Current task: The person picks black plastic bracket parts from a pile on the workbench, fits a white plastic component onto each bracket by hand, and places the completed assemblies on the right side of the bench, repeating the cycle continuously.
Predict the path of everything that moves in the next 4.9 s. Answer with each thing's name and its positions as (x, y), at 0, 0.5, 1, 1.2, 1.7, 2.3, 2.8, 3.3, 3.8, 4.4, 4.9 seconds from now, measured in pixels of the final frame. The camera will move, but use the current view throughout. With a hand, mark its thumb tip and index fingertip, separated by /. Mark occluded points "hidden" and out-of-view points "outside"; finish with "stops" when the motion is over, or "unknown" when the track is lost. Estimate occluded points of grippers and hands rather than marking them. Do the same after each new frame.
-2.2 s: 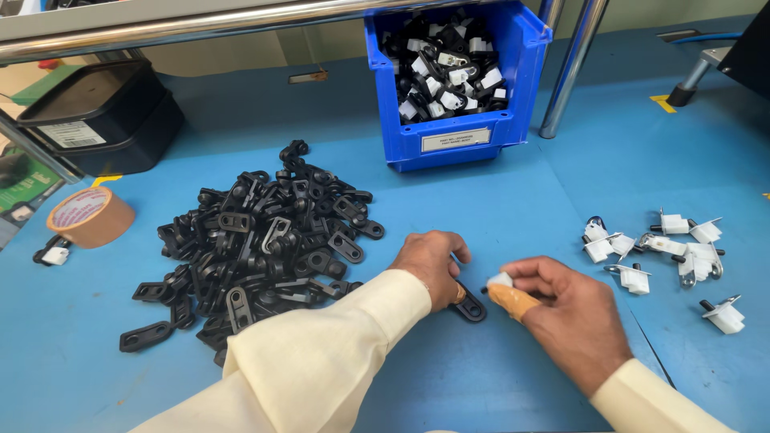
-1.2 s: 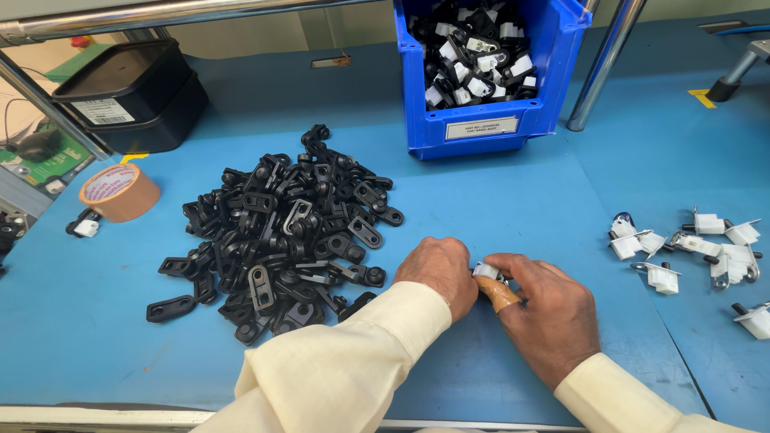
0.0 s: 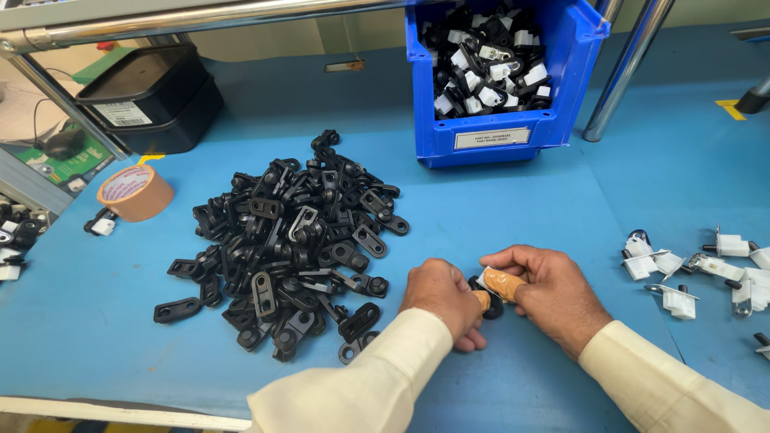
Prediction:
black plastic bracket: (488, 301) (486, 301) (482, 285) (484, 284) (479, 288) (481, 294) (479, 289) (493, 300) (501, 268) (497, 270) (497, 278)
white plastic switch with metal plate: (486, 278) (488, 273) (485, 279) (490, 281) (480, 282) (480, 290) (479, 287) (491, 295) (502, 271) (499, 271) (498, 279)
left hand: (473, 302)/(470, 304) (474, 291)/(477, 304) (496, 292)/(480, 302) (508, 293)/(482, 304) (491, 304)/(462, 274) (500, 302)/(482, 282) (480, 315)/(476, 279) (477, 314)/(476, 280) (486, 283)/(497, 278) (480, 305)/(491, 283) (482, 306)/(491, 290)
right hand: (496, 279)/(482, 268) (496, 279)/(487, 254) (497, 270)/(494, 271) (501, 264)/(495, 265) (503, 268)/(501, 290) (522, 304)/(504, 278) (518, 310)/(499, 296) (512, 290)/(510, 294) (525, 273)/(518, 284) (525, 284)/(516, 287) (517, 266)/(513, 282)

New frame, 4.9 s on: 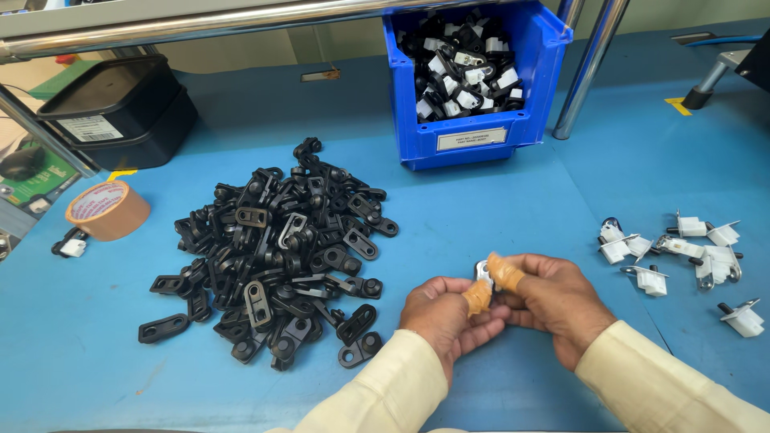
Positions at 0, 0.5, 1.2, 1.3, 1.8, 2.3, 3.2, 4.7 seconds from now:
white plastic switch with metal plate: (484, 275) (486, 282) (488, 284) (486, 282) (485, 278) (479, 279) hidden (507, 67)
left hand: (471, 302)/(477, 287) (488, 293)/(476, 291) (488, 293)/(477, 294) (482, 293)/(476, 290) (481, 287)/(475, 290) (458, 283)/(468, 286) (479, 321)/(473, 308) (437, 306)/(444, 284)
right hand: (501, 262)/(497, 278) (500, 257)/(496, 277) (509, 258)/(500, 270) (505, 272)/(498, 275) (526, 286)/(500, 273) (517, 289)/(510, 262) (529, 100)/(536, 79) (612, 261)/(626, 227)

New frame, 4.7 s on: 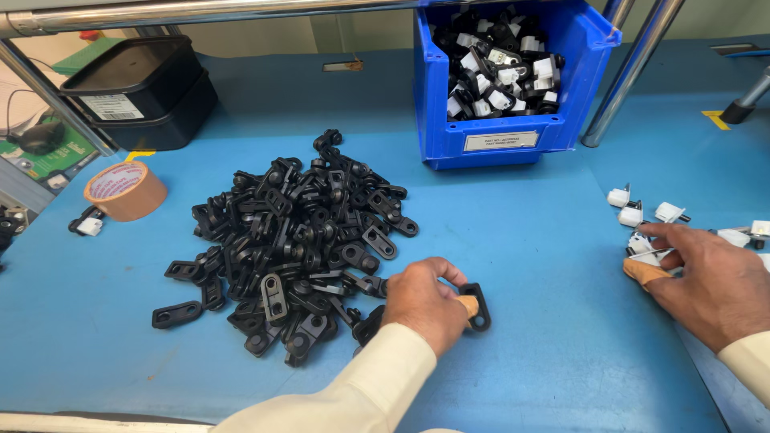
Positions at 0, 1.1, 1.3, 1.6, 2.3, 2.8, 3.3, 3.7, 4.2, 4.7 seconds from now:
black plastic bracket: (475, 307) (480, 317) (481, 318) (490, 318) (499, 313) (493, 307) (493, 303) (500, 313) (498, 312) (489, 299)
white plastic switch with metal plate: (641, 248) (554, 287) (551, 287) (538, 283) (516, 303) (506, 305) (502, 293) (494, 292) (500, 286) (493, 291)
left hand: (452, 309)/(461, 288) (468, 310)/(461, 302) (469, 310)/(457, 305) (465, 306)/(464, 306) (493, 316)/(489, 315) (486, 295)/(485, 305) (492, 330)/(493, 327) (481, 319)/(489, 327) (487, 305)/(493, 318) (498, 317)/(480, 286)
right hand: (635, 275)/(652, 241) (561, 308)/(554, 273) (550, 302)/(553, 274) (537, 298)/(536, 267) (529, 320)/(523, 285) (525, 318)/(505, 293) (526, 312)/(498, 280) (506, 294)/(491, 283) (506, 297)/(497, 273) (502, 286)/(498, 286)

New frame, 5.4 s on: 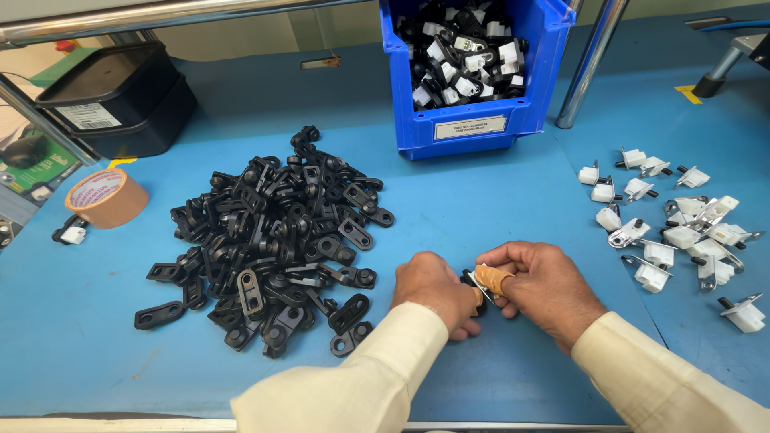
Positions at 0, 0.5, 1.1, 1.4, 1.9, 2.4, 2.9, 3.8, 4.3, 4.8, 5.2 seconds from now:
white plastic switch with metal plate: (480, 280) (479, 280) (477, 272) (478, 279) (467, 280) (474, 288) (478, 293) (482, 290) (482, 287) (480, 291) (487, 294)
left hand: (473, 298)/(459, 294) (463, 293)/(458, 293) (459, 278)/(467, 294) (476, 287)/(475, 299) (469, 297)/(461, 273) (487, 307)/(472, 278) (489, 311)/(484, 272) (485, 312)/(483, 278) (481, 313)/(479, 273) (494, 309)/(477, 287) (488, 312)/(487, 287)
right hand: (490, 275)/(480, 270) (489, 278)/(474, 271) (476, 286)/(477, 263) (484, 268)/(481, 264) (494, 267)/(488, 276) (510, 292)/(491, 285) (503, 295)/(497, 300) (519, 311)/(498, 296) (519, 307)/(502, 299) (510, 292)/(500, 294) (515, 271)/(499, 278)

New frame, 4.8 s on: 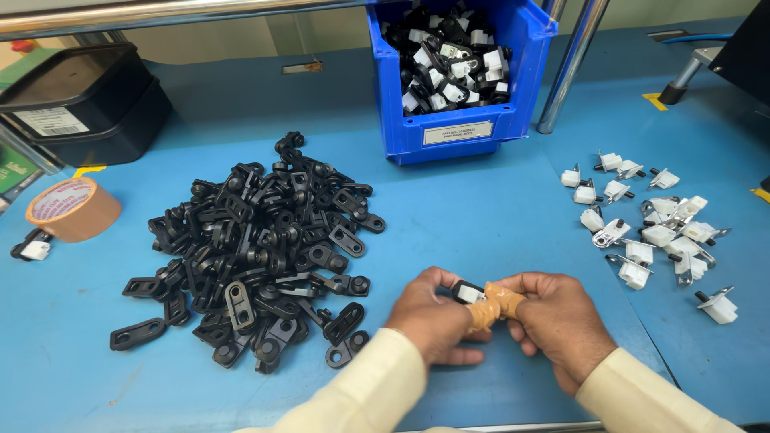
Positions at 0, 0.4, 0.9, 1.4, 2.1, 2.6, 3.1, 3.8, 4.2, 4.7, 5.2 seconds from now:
black plastic bracket: (469, 295) (471, 297) (486, 282) (486, 274) (486, 276) (488, 278) (488, 275) (482, 98) hidden hidden hidden
white plastic switch with metal plate: (470, 295) (477, 297) (485, 281) (486, 277) (485, 278) (488, 277) (487, 276) (467, 100) (461, 38) stops
black plastic bracket: (343, 322) (343, 322) (343, 322) (343, 322) (343, 322) (343, 322) (343, 322) (343, 322) (338, 324) (333, 325) (348, 285)
white plastic switch with metal plate: (585, 194) (585, 194) (585, 194) (585, 194) (585, 194) (585, 194) (585, 194) (585, 194) (585, 194) (588, 194) (488, 261)
left hand: (482, 311)/(465, 290) (476, 314)/(474, 289) (473, 302)/(485, 296) (480, 298)/(485, 282) (487, 290)/(485, 281) (489, 291)/(488, 291) (472, 293)/(473, 281) (458, 308)/(451, 296) (363, 291)/(359, 269) (326, 313)/(318, 289) (341, 299)/(340, 273)
right hand: (497, 293)/(487, 296) (501, 273)/(486, 280) (519, 280)/(500, 272) (518, 278)/(500, 267) (506, 261)/(495, 273) (511, 268)/(495, 259) (499, 283)/(483, 258) (499, 132)/(501, 108) (597, 208)/(595, 192) (584, 176)/(592, 155) (523, 260)/(507, 238)

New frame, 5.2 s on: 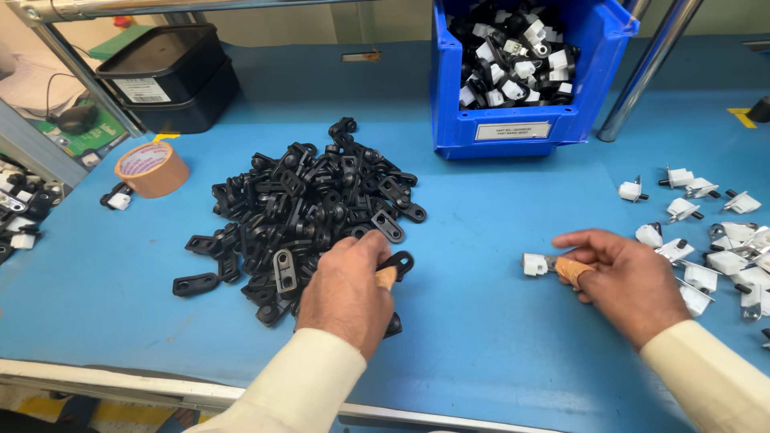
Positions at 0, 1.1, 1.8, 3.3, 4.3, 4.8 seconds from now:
black plastic bracket: (395, 267) (506, 312) (514, 303) (502, 298) (494, 295) (501, 307)
white plastic switch with metal plate: (537, 265) (546, 269) (525, 286) (512, 285) (505, 282) (502, 283)
left hand: (381, 282)/(383, 257) (496, 307)/(485, 286) (502, 294)/(492, 309) (487, 288)/(489, 298) (480, 311)/(480, 309) (476, 296)/(485, 305)
right hand: (570, 270)/(556, 246) (549, 284)/(546, 266) (524, 306)/(526, 270) (515, 293)/(507, 271) (517, 293)/(500, 273) (503, 292)/(498, 270)

